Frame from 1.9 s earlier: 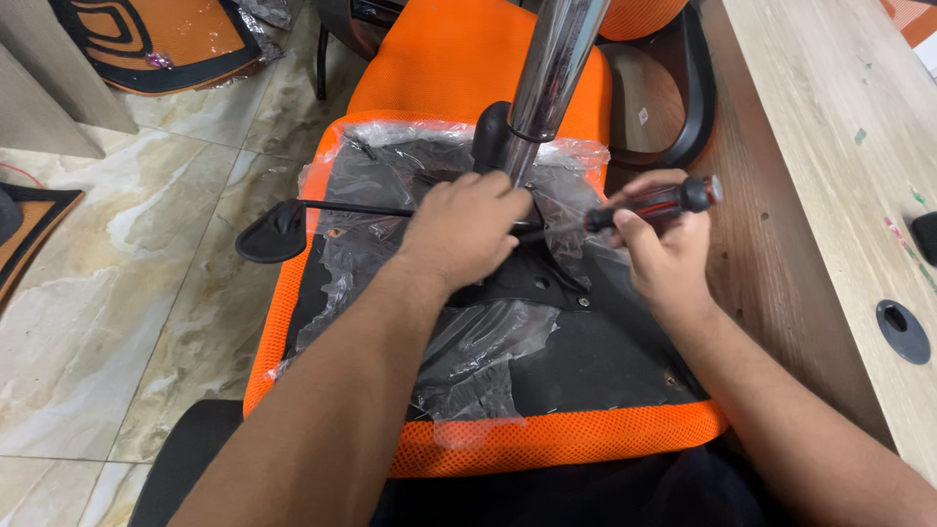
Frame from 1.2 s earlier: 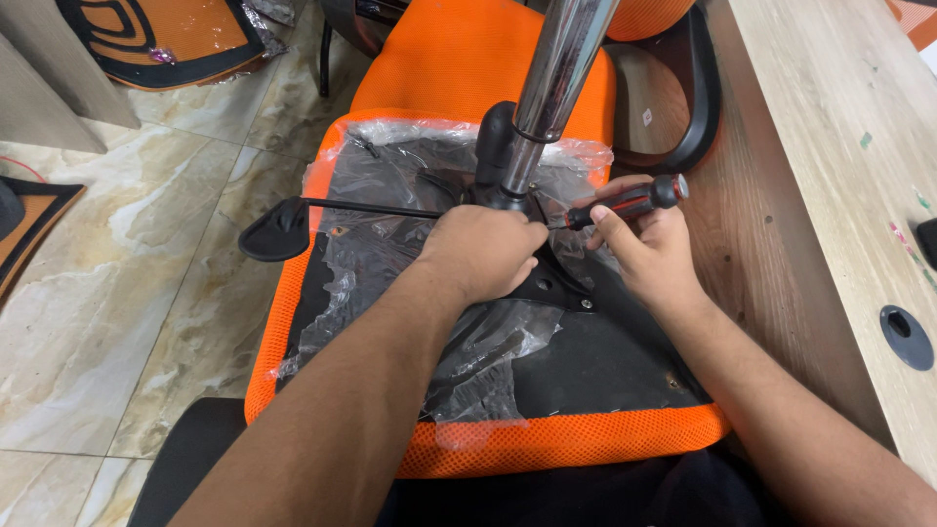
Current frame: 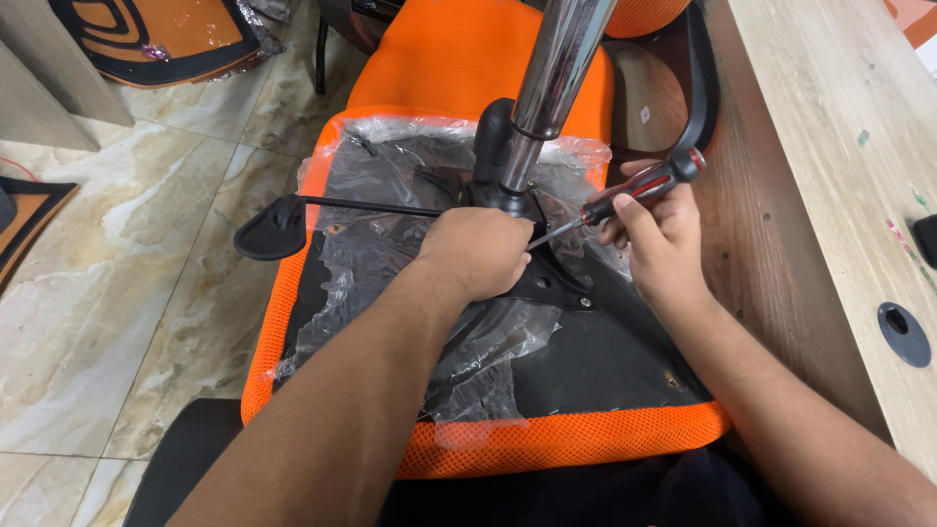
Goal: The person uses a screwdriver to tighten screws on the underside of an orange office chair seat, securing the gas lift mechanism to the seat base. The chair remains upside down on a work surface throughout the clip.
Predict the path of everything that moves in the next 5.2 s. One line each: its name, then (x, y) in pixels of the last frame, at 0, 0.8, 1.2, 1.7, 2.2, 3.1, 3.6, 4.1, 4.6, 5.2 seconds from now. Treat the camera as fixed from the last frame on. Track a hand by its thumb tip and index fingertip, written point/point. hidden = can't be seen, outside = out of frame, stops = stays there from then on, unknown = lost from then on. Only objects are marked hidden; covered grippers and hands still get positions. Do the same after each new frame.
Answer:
red and black screwdriver: (615, 201) (626, 205) (641, 210) (637, 212) (639, 210) (634, 204) (638, 203) (644, 214) (640, 206) (634, 202)
left hand: (524, 260)/(513, 250) (528, 273)/(515, 264) (537, 275)/(526, 260) (542, 286)/(530, 262) (541, 281)/(532, 260) (541, 281)/(534, 262) (541, 280)/(534, 262) (546, 282)/(534, 262) (549, 288)/(539, 267) (548, 282)/(541, 268)
right hand: (625, 200)/(631, 172) (643, 188)/(655, 167) (676, 181)/(678, 163) (660, 185)/(664, 162) (627, 210)/(638, 195) (622, 201)/(617, 200) (617, 204)/(623, 197) (617, 206)/(641, 177) (614, 203)/(639, 183) (611, 203)/(618, 188)

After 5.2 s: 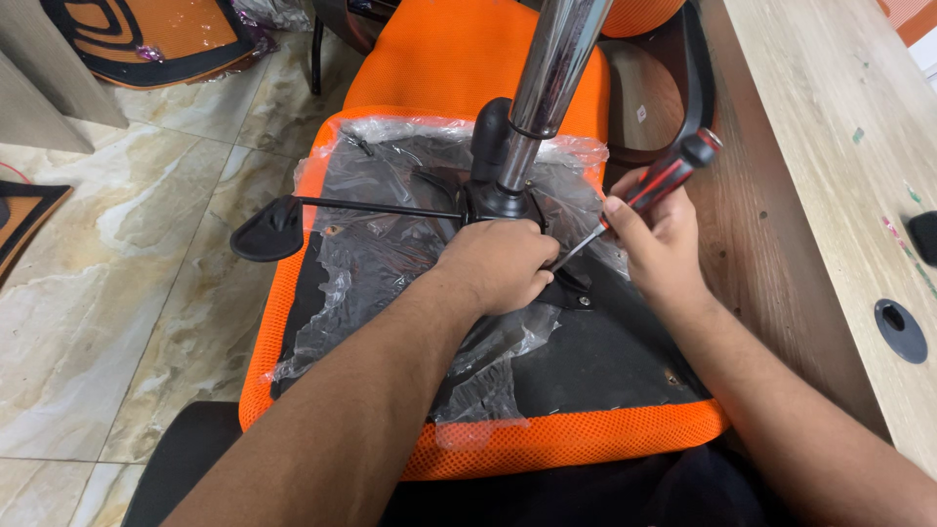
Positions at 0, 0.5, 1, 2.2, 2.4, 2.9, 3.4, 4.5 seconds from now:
red and black screwdriver: (632, 202) (606, 196) (618, 203) (624, 197) (607, 201) (620, 204) (623, 199) (615, 203)
right hand: (610, 202)/(617, 188) (619, 185)/(600, 167) (692, 170)/(606, 179) (597, 204)/(598, 189) (586, 220)/(591, 200) (597, 220)/(587, 200) (584, 209)/(587, 206) (591, 214)/(596, 206)

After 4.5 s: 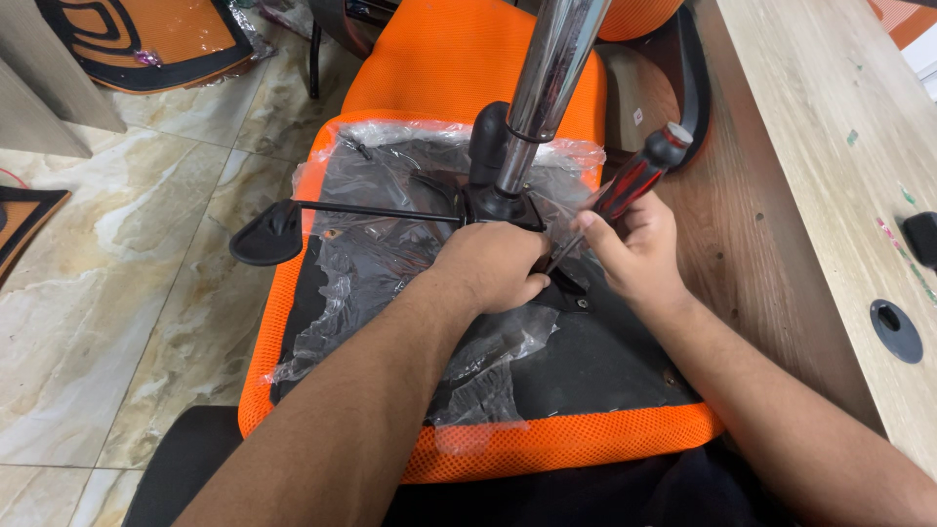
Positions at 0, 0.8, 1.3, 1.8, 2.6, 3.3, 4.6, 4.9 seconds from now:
red and black screwdriver: (611, 205) (622, 213) (609, 211) (608, 199) (620, 207) (619, 202) (637, 230) (634, 233)
right hand: (587, 216)/(591, 208) (576, 221)/(595, 214) (585, 230)/(584, 214) (605, 209)/(600, 166) (643, 193)/(636, 169) (594, 205)/(611, 179) (635, 219)/(590, 227) (649, 215)/(594, 229)

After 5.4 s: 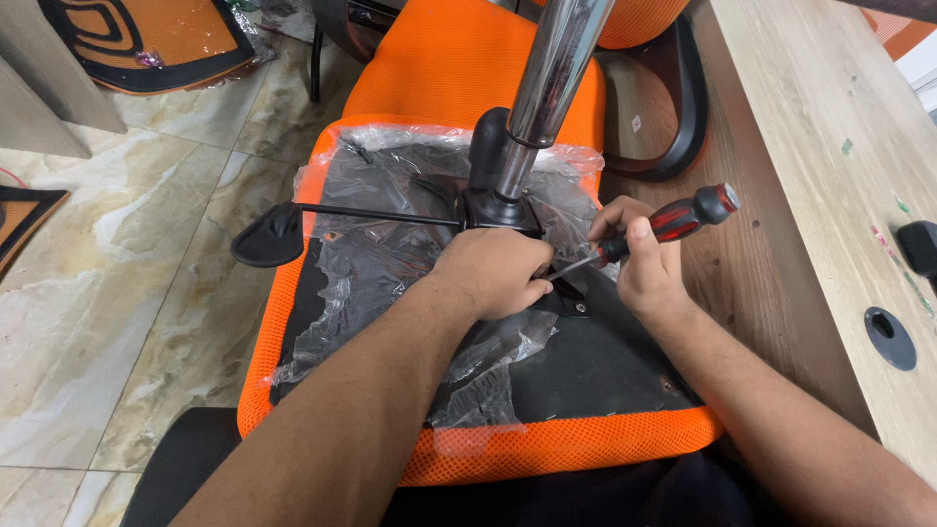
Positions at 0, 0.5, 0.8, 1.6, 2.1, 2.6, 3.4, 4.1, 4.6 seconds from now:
red and black screwdriver: (632, 240) (633, 236) (632, 235) (635, 234) (634, 233) (632, 233) (617, 218) (619, 218) (629, 233)
right hand: (643, 221)/(595, 238) (639, 214)/(595, 234) (637, 212)/(595, 235) (658, 217)/(593, 235) (666, 218)/(596, 221) (654, 219)/(622, 190) (602, 235)/(587, 208) (589, 236)/(602, 201) (610, 248)/(595, 207)

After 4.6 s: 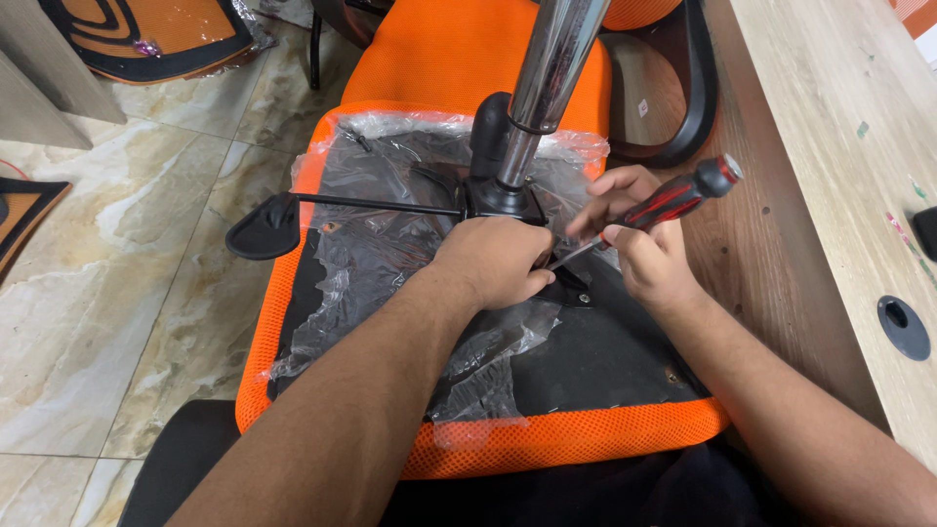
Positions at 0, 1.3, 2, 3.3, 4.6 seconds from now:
red and black screwdriver: (635, 220) (635, 209) (622, 199) (640, 214) (629, 198)
right hand: (616, 235)/(601, 192) (609, 213)/(605, 187) (607, 220)/(607, 173) (603, 200)/(604, 190) (605, 197)/(608, 181)

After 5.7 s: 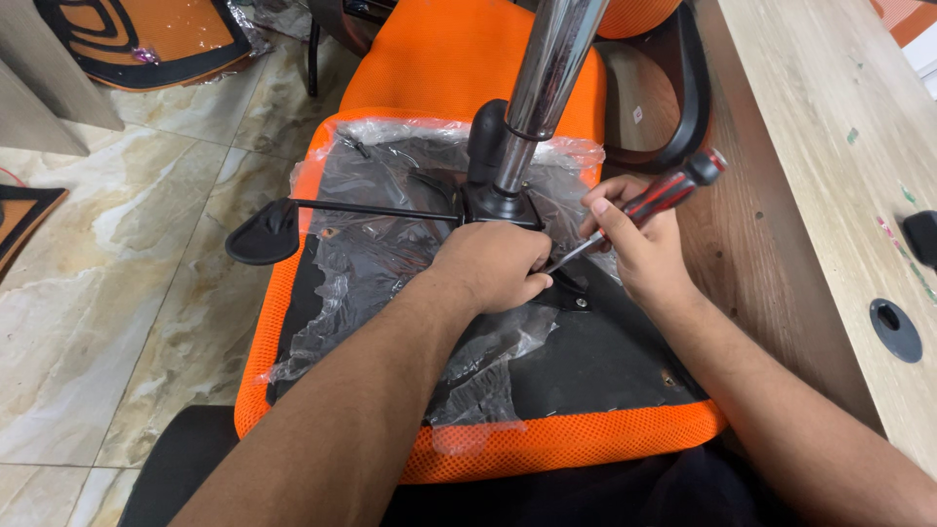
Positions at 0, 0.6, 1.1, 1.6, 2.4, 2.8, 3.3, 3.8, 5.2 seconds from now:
red and black screwdriver: (631, 215) (638, 224) (637, 230) (638, 239) (639, 252) (640, 250) (640, 253) (640, 250) (635, 247)
right hand: (596, 204)/(589, 203) (645, 205)/(667, 175) (653, 227)/(664, 201) (668, 235)/(662, 218) (665, 229)/(643, 233) (668, 240)/(657, 223) (664, 239)/(660, 223) (664, 248)/(661, 224) (657, 223)/(640, 232)

